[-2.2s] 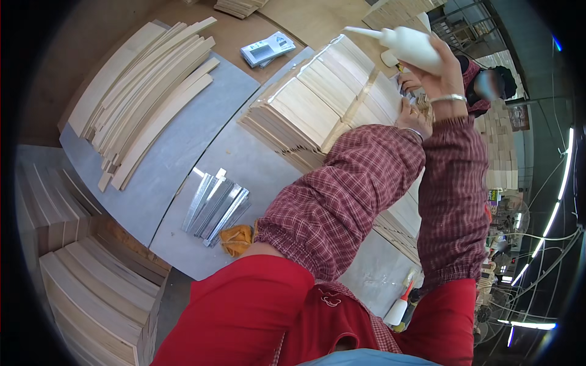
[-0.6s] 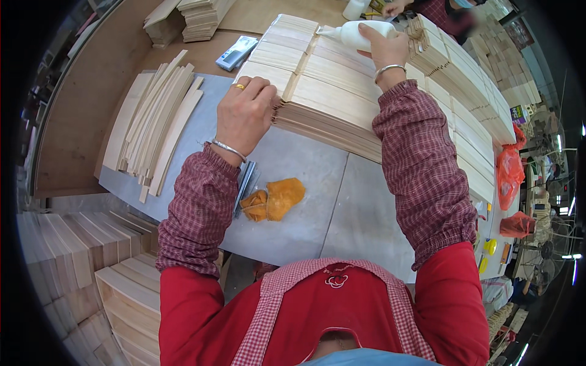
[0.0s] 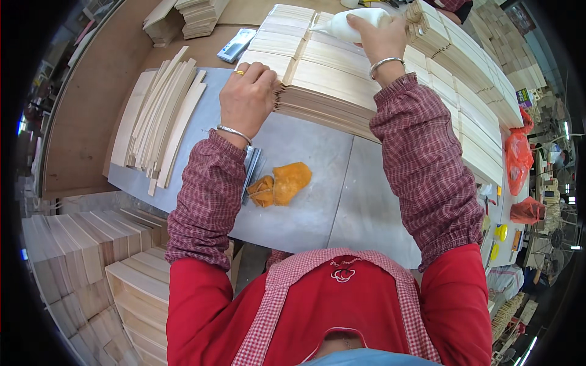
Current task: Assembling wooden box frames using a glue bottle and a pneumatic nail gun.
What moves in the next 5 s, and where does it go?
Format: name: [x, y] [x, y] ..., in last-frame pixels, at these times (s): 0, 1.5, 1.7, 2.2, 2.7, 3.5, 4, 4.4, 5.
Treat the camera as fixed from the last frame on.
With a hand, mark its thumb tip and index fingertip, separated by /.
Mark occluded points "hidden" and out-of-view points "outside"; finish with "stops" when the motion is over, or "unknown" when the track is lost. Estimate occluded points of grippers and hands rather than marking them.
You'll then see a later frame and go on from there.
white glue bottle with white nozzle: [353, 25] [369, 96] [442, 101] [473, 90] [460, 79] [468, 114] [468, 145] [469, 166] [483, 110]
left hand: [270, 80]/[272, 79] [267, 80]/[271, 75] [294, 70]/[297, 60] [404, 68]/[391, 47] [403, 69]/[389, 50] unknown
right hand: [350, 18]/[384, 19] [370, 85]/[386, 82] [453, 104]/[438, 92] [478, 83]/[473, 87] [463, 71]/[462, 78] [470, 105]/[472, 114] [471, 138]/[474, 143] [478, 161]/[474, 160] [492, 105]/[486, 109]

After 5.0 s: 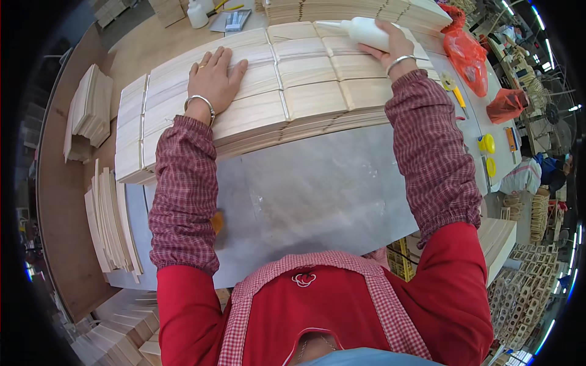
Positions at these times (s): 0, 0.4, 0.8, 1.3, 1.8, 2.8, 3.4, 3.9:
white glue bottle with white nozzle: [368, 33] [358, 27] [372, 45] [385, 70] [399, 107] [460, 123] [437, 129] [440, 130]
right hand: [378, 20]/[380, 28] [368, 17]/[374, 26] [381, 35]/[386, 42] [394, 59]/[400, 66] [409, 100]/[418, 106] [476, 116]/[466, 118] [453, 115]/[451, 115] [417, 100]/[401, 109]

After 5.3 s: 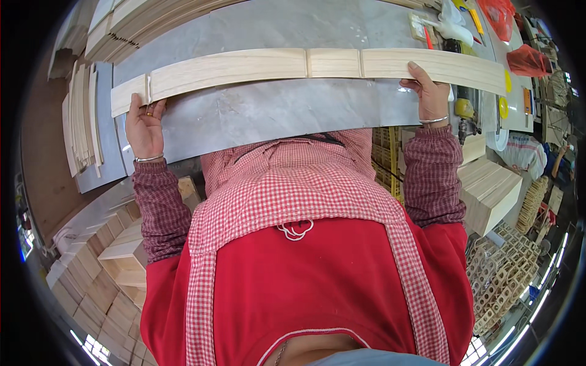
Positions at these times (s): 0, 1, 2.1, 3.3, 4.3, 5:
grooved wooden box frame strip: [288, 64] [259, 66] [269, 58] [281, 55] [297, 62] [297, 53]
yellow-green pneumatic nail gun: [461, 64] [461, 64] [461, 64] [461, 64] [467, 70] [485, 33]
left hand: [134, 96]/[143, 91] [191, 85]/[184, 81] [218, 86]/[205, 47] [230, 89]/[212, 45] [221, 97]/[209, 54] [238, 89]/[224, 44]
right hand: [414, 66]/[413, 64] [337, 36]/outside [290, 76]/[271, 38] [294, 77]/[275, 38] [463, 98]/[478, 92] [476, 66]/[477, 61]

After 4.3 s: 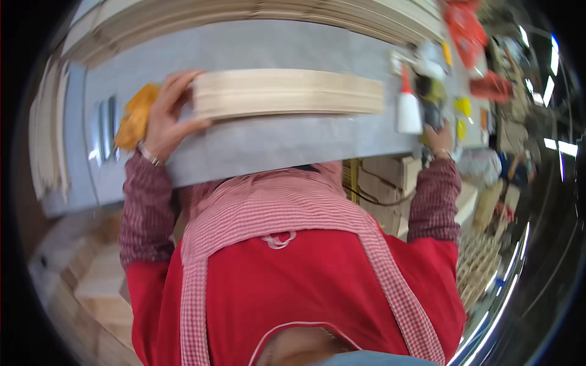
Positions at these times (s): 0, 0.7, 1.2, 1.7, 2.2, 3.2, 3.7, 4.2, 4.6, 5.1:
grooved wooden box frame strip: [288, 93] [299, 84] [293, 82] [291, 84] [289, 86] [283, 83] [276, 81] [276, 81] [292, 90] [270, 84]
yellow-green pneumatic nail gun: [431, 99] [456, 84] [316, 42] [302, 42] [319, 50] [318, 99] [327, 102] [455, 110] [441, 103] [435, 102]
left hand: [210, 123]/[202, 74] [230, 117]/[222, 67] [237, 116]/[230, 66] unknown
right hand: [426, 126]/[440, 119] [453, 120]/[454, 114] [343, 127]/[336, 97] [333, 121]/[325, 88] [349, 135]/[335, 91] [347, 174]/[350, 159] [357, 154]/[361, 140] [443, 129]/[446, 126] [432, 120]/[443, 116] [413, 112]/[430, 105]

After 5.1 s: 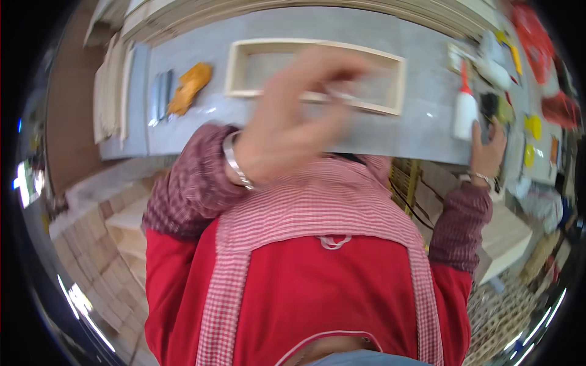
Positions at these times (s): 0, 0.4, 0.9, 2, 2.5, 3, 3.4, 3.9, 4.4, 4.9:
white glue bottle with red nozzle: [465, 114] [472, 115] [406, 76] [297, 28] [317, 10] [405, 35] [465, 76] [477, 103] [472, 140] [317, 65]
left hand: [340, 110]/[369, 77] [412, 244]/[465, 224] [235, 119]/[241, 100] [213, 108]/[212, 101] [215, 110]/[214, 103] [212, 109]/[212, 102] [210, 109]/[211, 101] [210, 108]/[210, 101] [210, 107]/[210, 100] [217, 108]/[215, 101]
right hand: [474, 124]/[493, 119] [476, 120]/[488, 122] [453, 76]/[441, 66] [331, 12]/[347, 4] outside [433, 33]/[442, 29] [484, 79]/[491, 74] [494, 106]/[500, 102] [490, 146]/[498, 134] [349, 56]/[362, 32]

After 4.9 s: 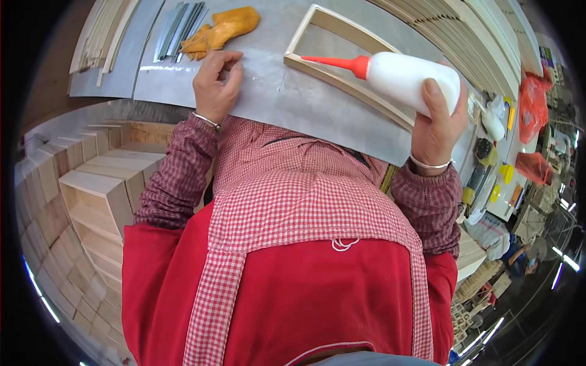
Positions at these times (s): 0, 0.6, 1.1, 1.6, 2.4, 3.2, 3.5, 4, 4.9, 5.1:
white glue bottle with red nozzle: [409, 81] [437, 113] [468, 178] [478, 175] [461, 156] stops
flat rectangular wooden panel: hidden hidden hidden hidden [468, 268] [409, 149] [410, 92] [413, 75] [409, 79] [405, 81]
left hand: [239, 67]/[240, 58] [238, 67]/[241, 57] [248, 77]/[252, 66] [342, 129]/[356, 114] [364, 127]/[379, 112] [386, 162]/[430, 135] [369, 120]/[415, 81] [387, 87]/[424, 72] [368, 84]/[408, 66] [361, 90]/[400, 69]
right hand: [432, 85]/[439, 65] [452, 114]/[464, 100] [478, 183]/[486, 175] [488, 183]/[490, 181] [459, 258]/[460, 275] [405, 200]/[429, 168] [427, 159]/[452, 139] [424, 138]/[432, 128] [420, 131]/[427, 126] [415, 134]/[424, 129]

